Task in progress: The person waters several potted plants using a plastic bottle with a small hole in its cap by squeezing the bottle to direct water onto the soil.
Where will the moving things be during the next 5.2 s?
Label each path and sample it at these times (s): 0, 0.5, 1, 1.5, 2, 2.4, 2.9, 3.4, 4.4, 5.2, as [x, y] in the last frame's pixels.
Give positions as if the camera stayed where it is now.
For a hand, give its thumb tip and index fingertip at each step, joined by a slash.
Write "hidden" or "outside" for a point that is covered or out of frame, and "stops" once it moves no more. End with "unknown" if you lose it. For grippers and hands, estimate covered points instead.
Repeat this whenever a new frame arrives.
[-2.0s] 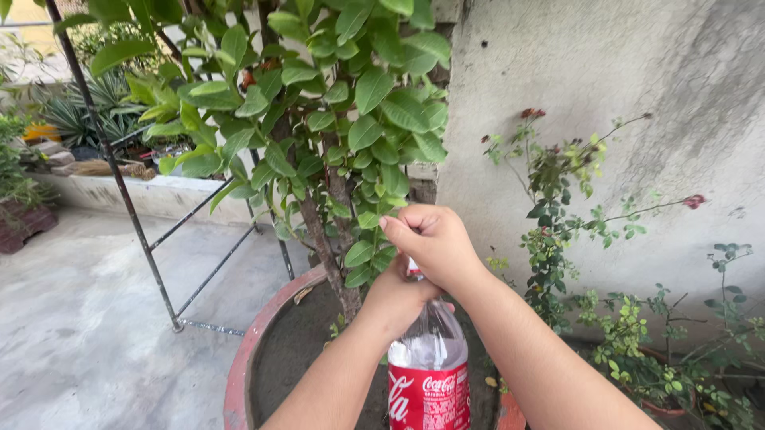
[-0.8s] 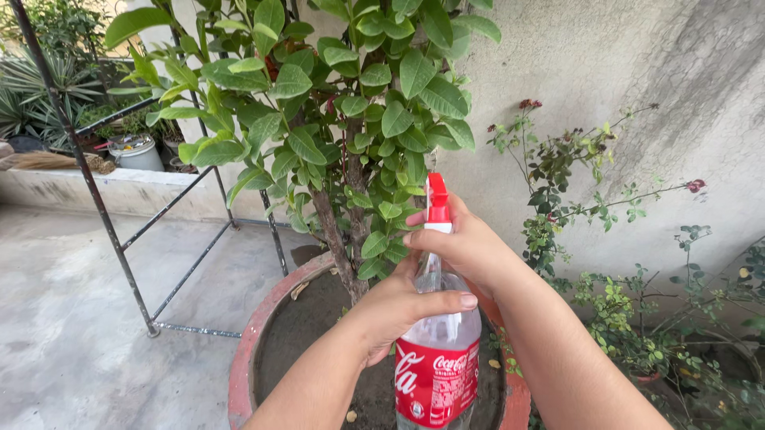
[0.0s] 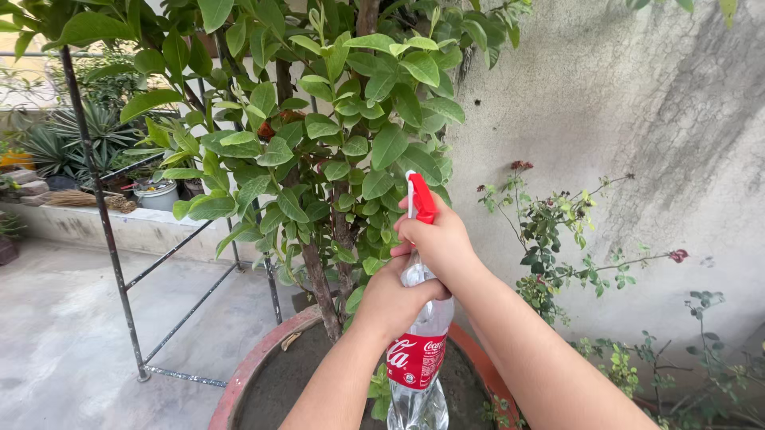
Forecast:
clear Coca-Cola bottle with red spray nozzle: [420, 327] [430, 330] [444, 333] [457, 342] [450, 348] [437, 355] [428, 362] [420, 375] [399, 407] [398, 412]
left hand: [442, 292]/[432, 269] [454, 294]/[435, 277] [469, 295]/[448, 277] [473, 296]/[461, 285] [469, 299]/[467, 296] [457, 310]/[454, 308] [443, 322]/[442, 319] [438, 334]/[438, 341] [417, 369]/[408, 373] [416, 373]/[408, 379]
right hand: [403, 230]/[404, 203] [411, 231]/[409, 217] [416, 238]/[415, 204] [431, 237]/[432, 221] [424, 249]/[423, 230] [416, 261]/[415, 259] [409, 273]/[404, 271] [406, 285]/[403, 285] [394, 312]/[391, 311] [393, 315]/[394, 320]

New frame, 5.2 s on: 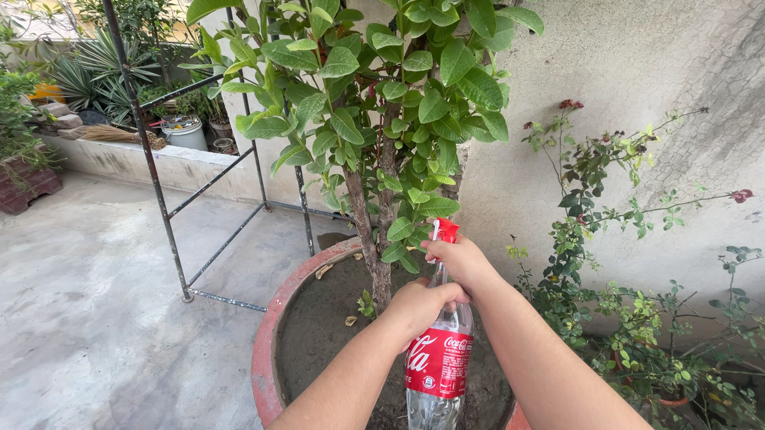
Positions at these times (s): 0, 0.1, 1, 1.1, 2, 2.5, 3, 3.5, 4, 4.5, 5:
clear Coca-Cola bottle with red spray nozzle: [439, 333] [438, 334] [437, 337] [437, 337] [433, 340] [434, 340] [436, 340] [435, 345] [437, 346] [459, 380] [478, 402]
left hand: [463, 297]/[452, 304] [461, 297]/[452, 304] [459, 301]/[454, 307] [459, 301]/[452, 307] [455, 307]/[449, 311] [456, 307]/[453, 311] [456, 304]/[450, 310] [452, 288]/[451, 292] [458, 244]/[428, 242] [467, 277]/[465, 266] [482, 295]/[479, 280]
right hand: [432, 249]/[431, 254] [432, 249]/[432, 255] [431, 256]/[428, 247] [430, 255]/[427, 255] [427, 262]/[426, 252] [427, 262]/[426, 251] [424, 259]/[423, 258] [425, 260]/[424, 264] [414, 258]/[408, 264] [431, 286]/[425, 290] [447, 305]/[437, 308]

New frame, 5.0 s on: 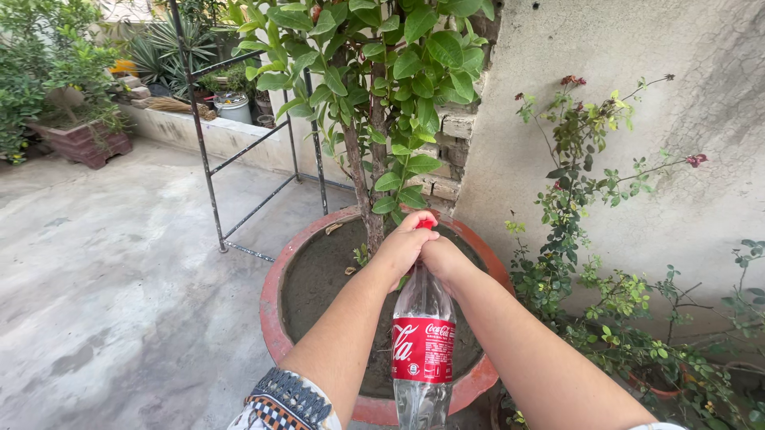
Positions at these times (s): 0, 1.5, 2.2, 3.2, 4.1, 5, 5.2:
clear Coca-Cola bottle with red spray nozzle: [423, 324] [409, 296] [404, 293] [409, 292] stops
left hand: [435, 235]/[437, 224] [413, 197]/[419, 205] [408, 195]/[416, 204] [413, 194]/[422, 200] [418, 187]/[423, 196] stops
right hand: [411, 246]/[402, 248] [395, 223]/[391, 224] [390, 223]/[389, 225] [397, 222]/[395, 222] [400, 213]/[398, 218] stops

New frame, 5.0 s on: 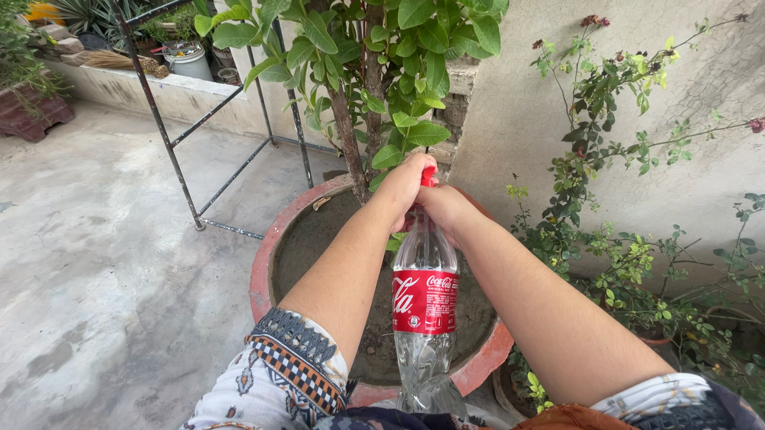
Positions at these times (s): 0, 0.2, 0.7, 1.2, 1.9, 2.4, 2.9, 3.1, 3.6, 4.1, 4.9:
clear Coca-Cola bottle with red spray nozzle: [424, 278] [425, 279] [425, 280] [423, 284] [432, 290] [439, 293] [435, 284] [432, 275] [421, 266] [403, 265] [406, 268]
left hand: [432, 162]/[435, 167] [430, 162]/[435, 169] [431, 165]/[438, 171] [430, 168]/[437, 174] [440, 177]/[447, 185] [449, 180]/[456, 187] [443, 170]/[451, 179] [443, 160]/[452, 169] [429, 149]/[441, 159] [412, 151]/[425, 158] [412, 157]/[425, 164]
right hand: [407, 191]/[403, 196] [407, 194]/[403, 202] [410, 194]/[406, 202] [409, 198]/[406, 204] [418, 206]/[417, 211] [425, 206]/[425, 209] [422, 199]/[419, 202] [421, 190]/[420, 194] [411, 183]/[410, 187] [398, 181]/[396, 185] [399, 187]/[397, 189]

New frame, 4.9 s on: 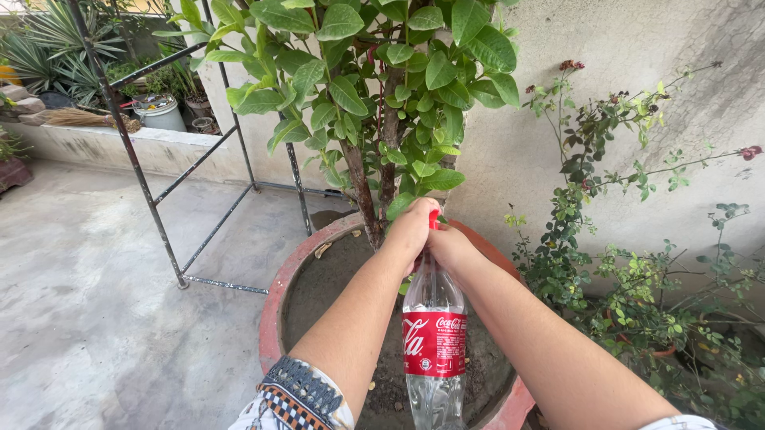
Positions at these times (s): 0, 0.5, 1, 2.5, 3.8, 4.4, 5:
clear Coca-Cola bottle with red spray nozzle: [434, 318] [470, 303] [483, 283] [472, 304] [481, 371] [478, 404] [473, 413]
left hand: [431, 205]/[442, 210] [464, 198]/[472, 205] [471, 178]/[477, 185] [449, 200]/[456, 205] [459, 264]/[467, 270] [464, 291]/[472, 290] [460, 300]/[468, 303]
right hand: [417, 233]/[412, 235] [449, 227]/[442, 228] [457, 209]/[449, 212] [436, 232]/[431, 238] [446, 290]/[442, 296] [449, 317]/[444, 318] [446, 328]/[440, 331]

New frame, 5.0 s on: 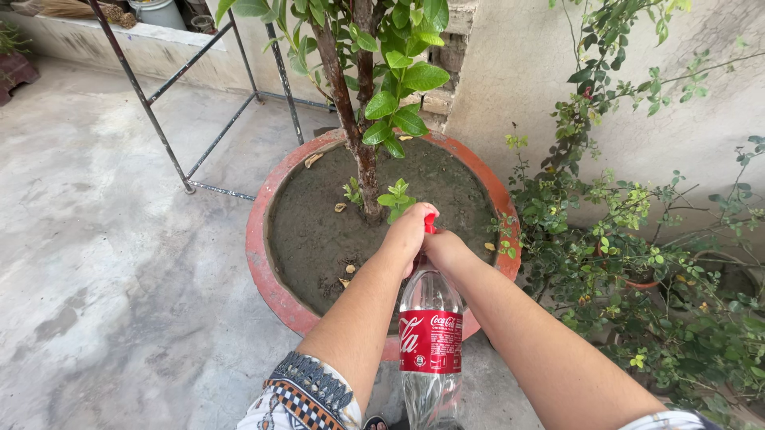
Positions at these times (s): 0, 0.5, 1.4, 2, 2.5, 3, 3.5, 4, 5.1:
clear Coca-Cola bottle with red spray nozzle: [430, 317] [431, 301] [424, 266] [425, 277] [425, 289] [434, 265] [451, 216] [462, 179] [480, 111]
left hand: [428, 212]/[437, 216] [427, 190]/[438, 192] [422, 138]/[437, 142] [422, 149]/[438, 154] [420, 164]/[435, 168] [431, 132]/[446, 133] [475, 98]/[454, 100] [486, 39]/[466, 54] outside
right hand: [414, 241]/[410, 244] [413, 218]/[410, 222] [407, 172]/[402, 177] [408, 184]/[401, 189] [408, 196]/[402, 202] [415, 167]/[406, 176] [424, 121]/[412, 125] [440, 63]/[431, 68] outside

